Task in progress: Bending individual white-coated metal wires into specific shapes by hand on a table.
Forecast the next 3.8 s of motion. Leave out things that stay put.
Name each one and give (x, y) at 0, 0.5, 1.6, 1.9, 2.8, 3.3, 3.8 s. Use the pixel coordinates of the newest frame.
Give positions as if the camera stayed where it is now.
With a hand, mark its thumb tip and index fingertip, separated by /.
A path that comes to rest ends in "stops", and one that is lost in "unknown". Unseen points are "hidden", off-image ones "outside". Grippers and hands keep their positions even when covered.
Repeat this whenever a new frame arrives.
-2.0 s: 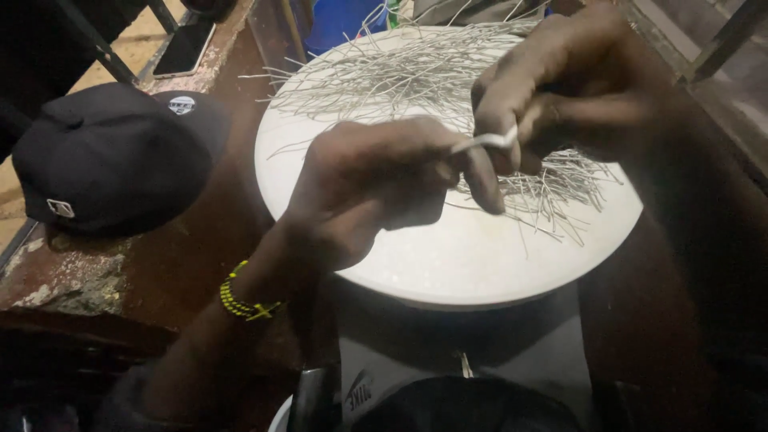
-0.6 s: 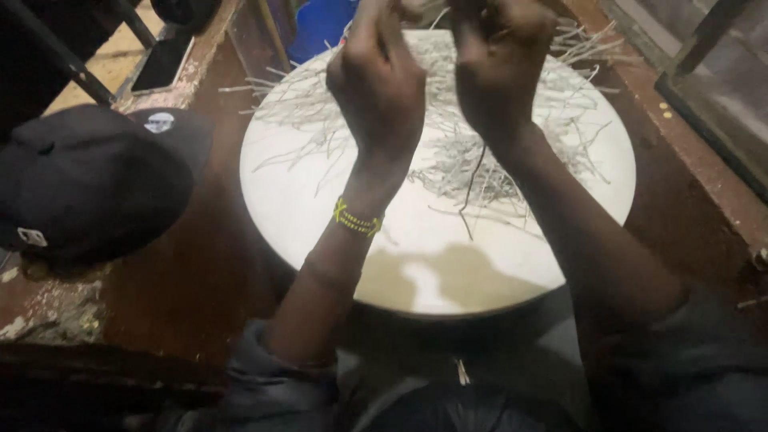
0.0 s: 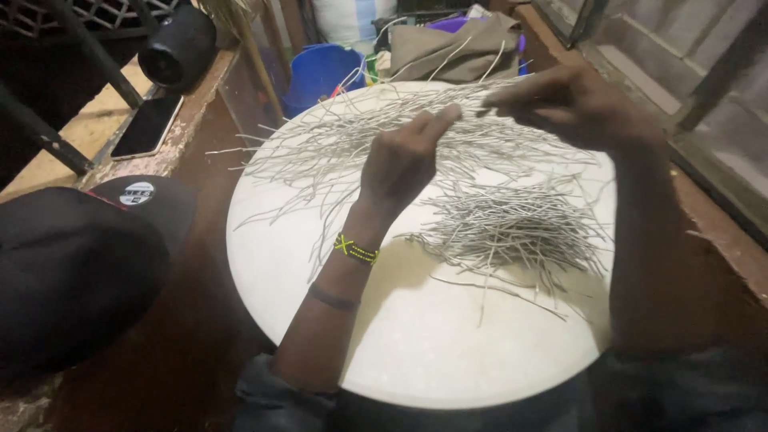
white-coated wire: (470, 113) (449, 90) (469, 104) (468, 112) (476, 115) (461, 116) (462, 144)
left hand: (419, 130)/(456, 109) (405, 105)/(439, 90) (441, 114)/(455, 103) (433, 114)/(457, 106) (455, 121)/(464, 109) (450, 119)/(441, 120) (453, 132)/(448, 143)
right hand: (509, 118)/(491, 104) (475, 90)/(463, 91) (497, 93)/(497, 78) (464, 113)/(474, 107) (497, 88)/(488, 89) (473, 102)/(476, 100) (469, 148)/(466, 138)

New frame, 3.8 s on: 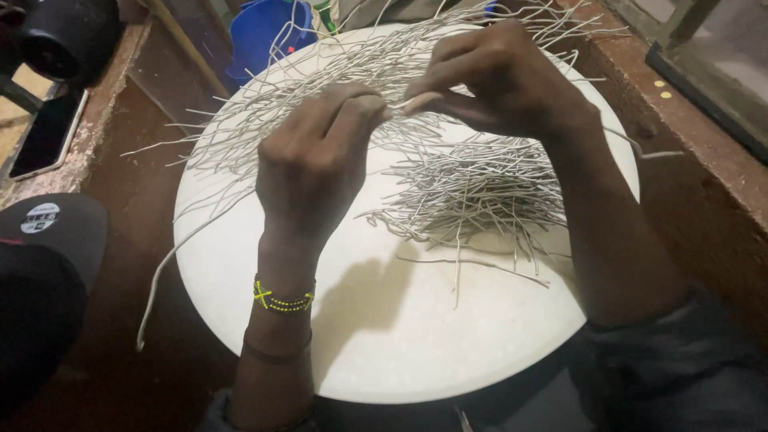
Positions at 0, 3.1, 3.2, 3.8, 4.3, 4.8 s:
white-coated wire: (397, 108) (395, 124) (404, 121) (393, 104) (373, 107) (379, 101)
left hand: (378, 95)/(374, 110) (348, 146)/(375, 157) (352, 137)/(377, 152) (365, 121)/(382, 121) (355, 108)/(337, 142) (331, 103)/(346, 126)
right hand: (411, 111)/(405, 99) (440, 111)/(416, 120) (427, 112)/(441, 127) (412, 100)/(405, 100) (408, 77)/(395, 109) (386, 99)/(392, 96)

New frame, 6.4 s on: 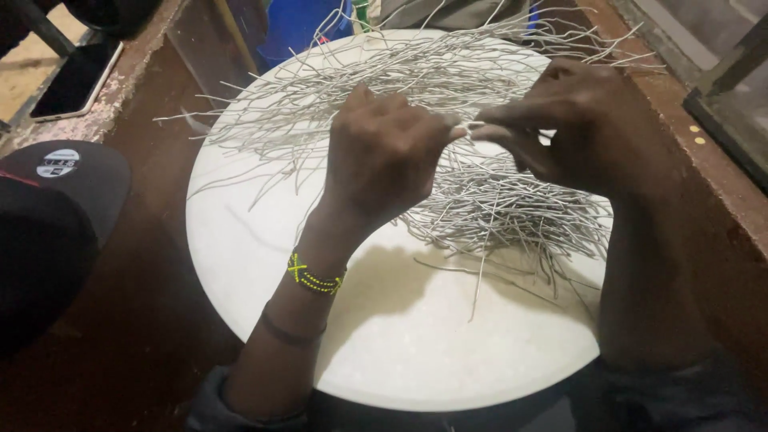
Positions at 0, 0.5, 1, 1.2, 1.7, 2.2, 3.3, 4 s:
white-coated wire: (469, 126) (481, 134) (483, 143) (478, 127) (483, 140) (459, 126) (472, 110) (392, 109)
long white-coated wire piece: hidden hidden hidden hidden hidden hidden outside (644, 11)
left hand: (462, 121)/(439, 137) (450, 114)/(469, 111) (466, 132)/(456, 144) (455, 130)/(465, 120) (445, 134)/(465, 133) (435, 124)/(444, 123) (432, 135)/(463, 122) (411, 171)/(444, 133)
right hand: (484, 147)/(481, 125) (510, 145)/(485, 133) (493, 164)/(482, 184) (505, 145)/(471, 122) (506, 163)/(480, 164) (482, 146)/(498, 167) (515, 104)/(495, 101) (657, 6)/(656, 1)

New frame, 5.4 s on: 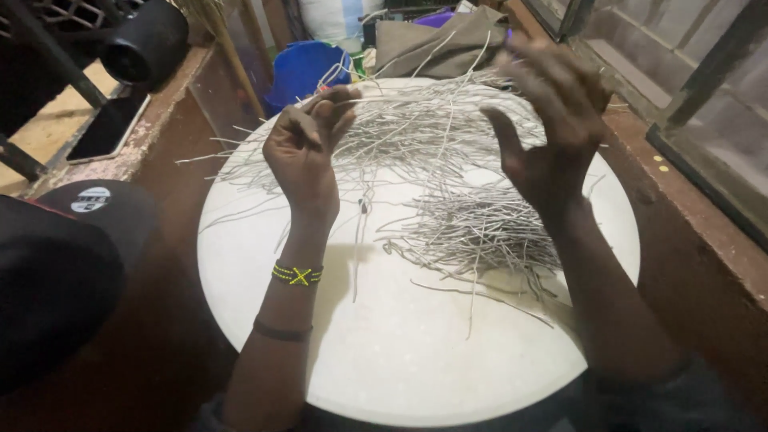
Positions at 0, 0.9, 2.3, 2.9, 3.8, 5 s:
white-coated wire: (366, 100) (433, 124) (449, 226) (450, 212) (429, 177) (430, 146)
left hand: (333, 110)/(327, 138) (415, 135)/(410, 149) (421, 230)/(441, 242) (434, 220)/(439, 249) (415, 182)/(426, 192) (424, 148)/(428, 152)
right hand: (474, 106)/(497, 70) (459, 118)/(450, 119) (488, 227)/(464, 246) (470, 218)/(458, 247) (448, 181)/(438, 186) (438, 144)/(431, 137)

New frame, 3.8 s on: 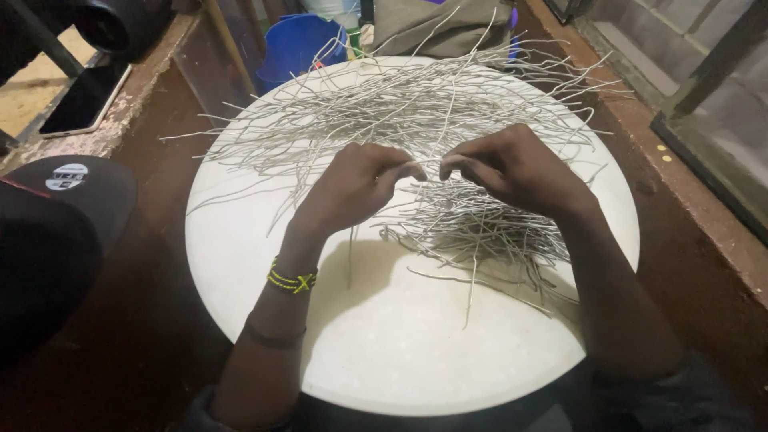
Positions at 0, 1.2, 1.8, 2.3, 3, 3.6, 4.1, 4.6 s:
white-coated wire: (430, 161) (433, 127) (437, 140) (431, 111) (453, 198) (432, 148) (421, 176) (433, 192)
left hand: (415, 166)/(426, 176) (427, 128)/(431, 133) (406, 156)/(437, 141) (377, 140)/(416, 110) (422, 214)/(448, 199) (412, 166)/(427, 205) (406, 180)/(406, 210) (419, 198)/(417, 225)
right hand: (450, 165)/(438, 170) (442, 125)/(434, 117) (456, 152)/(437, 134) (475, 106)/(450, 108) (500, 183)/(479, 175) (458, 164)/(433, 154) (471, 173)/(440, 167) (452, 191)/(447, 181)

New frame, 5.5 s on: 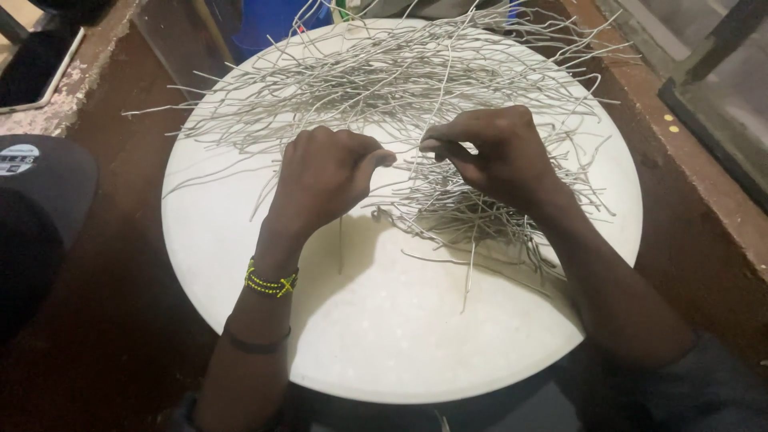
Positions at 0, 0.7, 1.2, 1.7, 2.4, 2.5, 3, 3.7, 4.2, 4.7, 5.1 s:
white-coated wire: (408, 151) (411, 90) (408, 147) (409, 137) (418, 152) (418, 148) (418, 157) (411, 112) (436, 137) (561, 67) (586, 69)
short white-coated wire piece: hidden hidden hidden hidden hidden hidden hidden hidden (353, 106) (452, 178) hidden
left hand: (386, 157)/(385, 163) (398, 118)/(399, 100) (375, 164)/(384, 163) (394, 144)/(389, 151) (402, 154)/(416, 164) (401, 152)/(414, 164) (405, 159)/(413, 177) (393, 131)/(414, 113) (343, 92)/(354, 92) (447, 180)/(446, 175) (454, 172)/(446, 127)
right hand: (431, 141)/(419, 134) (427, 115)/(423, 93) (442, 155)/(424, 155) (446, 143)/(423, 137) (445, 151)/(424, 143) (444, 151)/(422, 139) (452, 155)/(426, 148) (439, 123)/(419, 105) (417, 140)/(413, 127) (541, 63)/(522, 76) (626, 92)/(545, 68)

